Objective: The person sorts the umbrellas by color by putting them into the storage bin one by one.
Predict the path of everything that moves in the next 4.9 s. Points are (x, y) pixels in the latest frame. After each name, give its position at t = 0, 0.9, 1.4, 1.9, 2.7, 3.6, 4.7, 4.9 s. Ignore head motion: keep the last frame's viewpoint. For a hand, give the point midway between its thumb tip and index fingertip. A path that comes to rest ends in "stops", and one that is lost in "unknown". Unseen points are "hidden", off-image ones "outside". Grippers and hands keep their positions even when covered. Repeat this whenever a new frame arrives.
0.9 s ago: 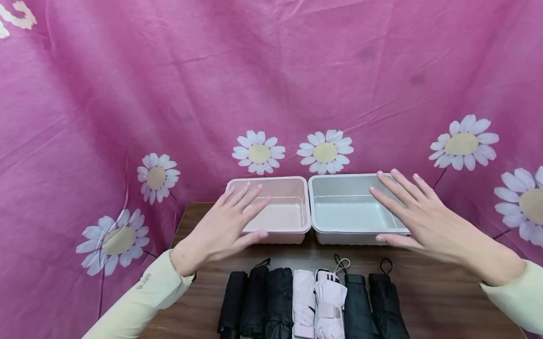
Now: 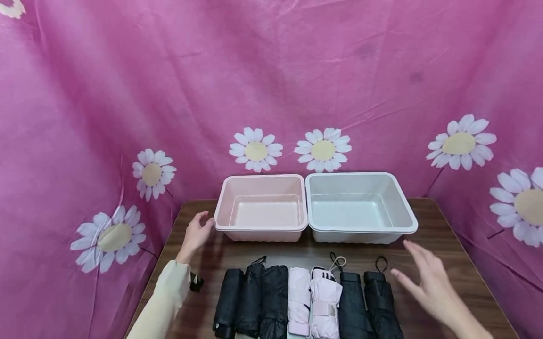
black folded umbrella: (381, 303) (370, 293) (373, 293) (378, 293) (394, 276) (391, 233) (344, 197) (337, 194)
right hand: (409, 258) (384, 299) (388, 299) (394, 297) (414, 278) (408, 237) (357, 200) (350, 196)

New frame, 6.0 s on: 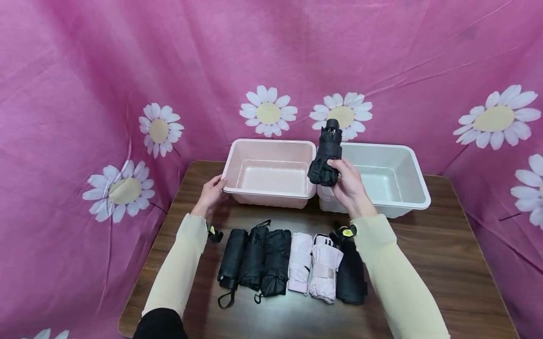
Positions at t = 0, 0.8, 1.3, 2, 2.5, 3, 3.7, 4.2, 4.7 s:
black folded umbrella: (327, 154) (303, 161) (301, 167) (292, 181) stops
right hand: (335, 157) (314, 161) (312, 166) (328, 160) (366, 153) (396, 182) (381, 257) (365, 271) (364, 273)

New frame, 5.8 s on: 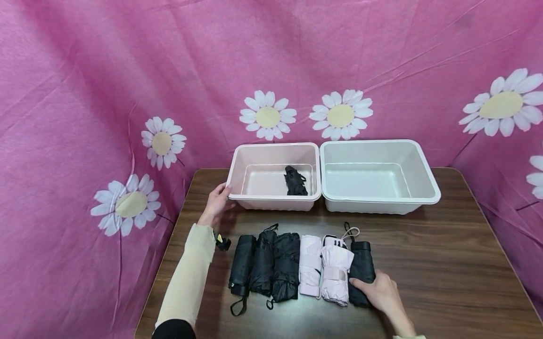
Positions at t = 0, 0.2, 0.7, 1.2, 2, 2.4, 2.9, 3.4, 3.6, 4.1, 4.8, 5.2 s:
black umbrella in sleeve: (362, 273) (364, 273) (366, 273) (376, 261) (382, 247) (381, 243) (378, 231) (372, 212) (369, 205) (360, 191) (342, 175) (332, 171)
right hand: (368, 283) (371, 279) (374, 280) (381, 267) (387, 252) (388, 247) (384, 238) (378, 219) (376, 211) (366, 198) (347, 179) (339, 174)

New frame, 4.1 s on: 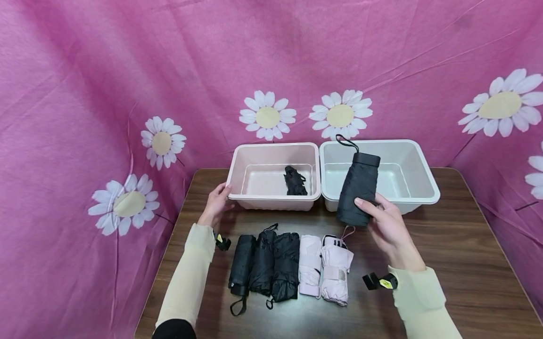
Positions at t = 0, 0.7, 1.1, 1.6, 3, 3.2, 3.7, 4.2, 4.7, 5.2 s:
black umbrella in sleeve: (359, 189) (340, 173) (331, 170) (320, 169) (292, 171) (281, 183) (267, 179) stops
right hand: (365, 196) (346, 177) (338, 172) (328, 174) (305, 172) (308, 172) (313, 176) (328, 178) (342, 187) (347, 219)

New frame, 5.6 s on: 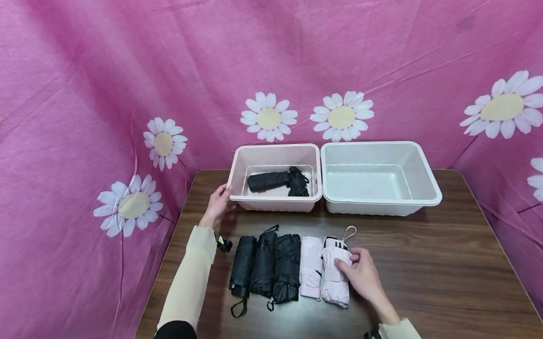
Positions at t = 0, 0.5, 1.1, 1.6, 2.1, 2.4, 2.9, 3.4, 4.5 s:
pale pink umbrella with band: (336, 272) (337, 272) (337, 270) (337, 270) (339, 269) (341, 268) (340, 259) (343, 252) (357, 221)
right hand: (352, 258) (350, 272) (347, 276) (348, 276) (349, 275) (351, 273) (351, 266) (354, 259) (368, 229)

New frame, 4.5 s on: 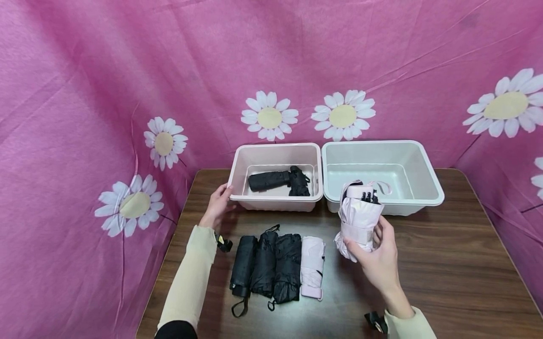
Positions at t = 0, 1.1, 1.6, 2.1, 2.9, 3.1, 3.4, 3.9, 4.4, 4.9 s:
pale pink umbrella with band: (358, 221) (371, 181) (364, 170) (358, 167) (352, 167) (351, 168) (339, 172) (344, 183) stops
right hand: (369, 229) (379, 190) (373, 178) (370, 175) (364, 171) (364, 171) (360, 174) (357, 181) (359, 176) (364, 175)

